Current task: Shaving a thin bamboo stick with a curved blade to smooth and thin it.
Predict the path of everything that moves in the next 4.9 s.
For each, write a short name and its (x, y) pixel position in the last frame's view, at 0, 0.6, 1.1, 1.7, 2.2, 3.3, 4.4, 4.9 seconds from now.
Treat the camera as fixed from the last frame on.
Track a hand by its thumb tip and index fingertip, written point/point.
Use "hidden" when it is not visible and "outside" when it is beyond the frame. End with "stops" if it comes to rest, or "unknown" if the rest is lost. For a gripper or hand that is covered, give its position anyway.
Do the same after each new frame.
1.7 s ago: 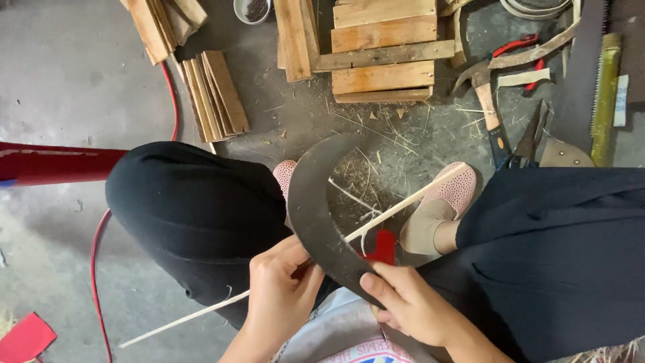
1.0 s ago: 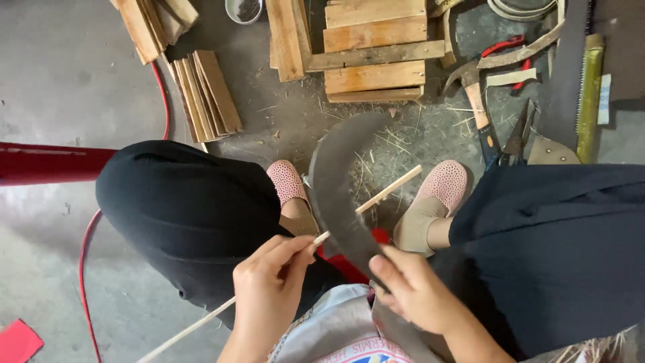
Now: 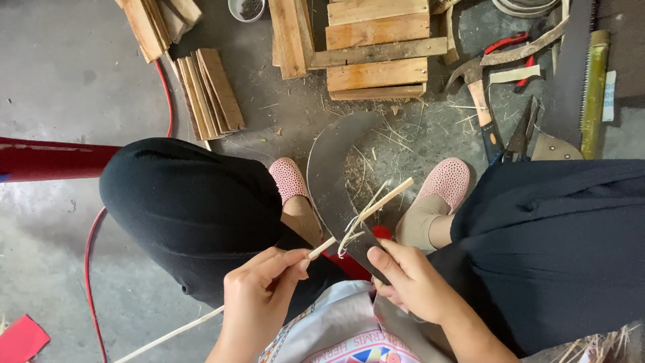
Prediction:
thin bamboo stick: (264, 274) (254, 292) (235, 258) (279, 244) (282, 254) (272, 262) (251, 266) (272, 257)
curved dark sickle blade: (334, 205) (334, 205) (390, 183) (337, 209) (322, 215) (307, 222) (331, 204) (305, 221)
left hand: (301, 260)/(312, 258) (263, 289)/(272, 283) (234, 260)/(246, 255) (314, 220)/(326, 216) (309, 244)/(311, 253) (297, 248)/(296, 262) (305, 231)/(311, 228) (301, 240)/(304, 254)
right hand: (370, 250)/(380, 272) (369, 250)/(385, 270) (407, 229)/(414, 267) (377, 267)/(382, 288) (364, 265)/(344, 265) (352, 270)/(336, 275) (369, 262)/(356, 271) (348, 267)/(335, 273)

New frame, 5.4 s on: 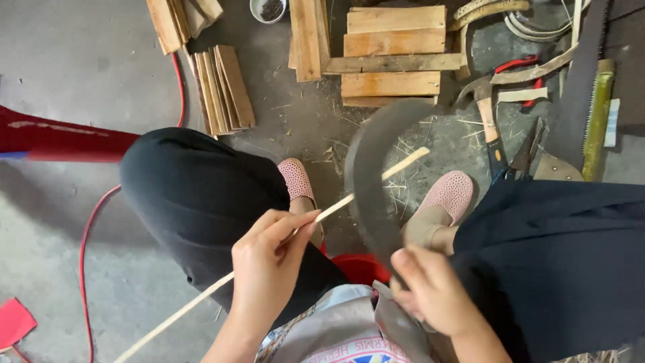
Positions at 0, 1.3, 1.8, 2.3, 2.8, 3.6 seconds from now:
thin bamboo stick: (274, 249) (256, 273) (273, 266) (276, 254) (297, 253) (308, 259)
curved dark sickle blade: (370, 194) (391, 187) (308, 226) (314, 222) (324, 214) (308, 232)
left hand: (311, 226)/(318, 215) (297, 248)/(303, 244) (306, 249)/(317, 252) (305, 240)/(312, 240) (317, 241)/(324, 250) (321, 251)/(317, 272)
right hand: (396, 254)/(405, 287) (410, 247)/(415, 286) (351, 274)/(350, 293) (357, 276)/(339, 276) (362, 266)/(373, 286) (356, 277)/(336, 280)

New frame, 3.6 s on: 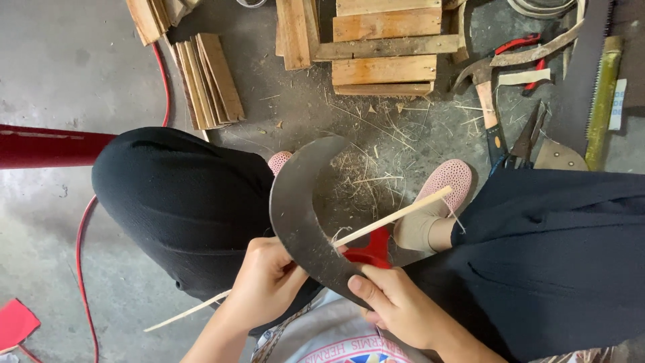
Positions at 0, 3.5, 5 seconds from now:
thin bamboo stick: (298, 261) (246, 116) (310, 74)
curved dark sickle blade: (299, 230) (513, 153) (543, 50)
left hand: (312, 252)/(308, 274) (299, 79)/(299, 76) (384, 92)/(407, 91)
right hand: (350, 276)/(330, 278) (490, 185)/(486, 196) (448, 94)/(460, 41)

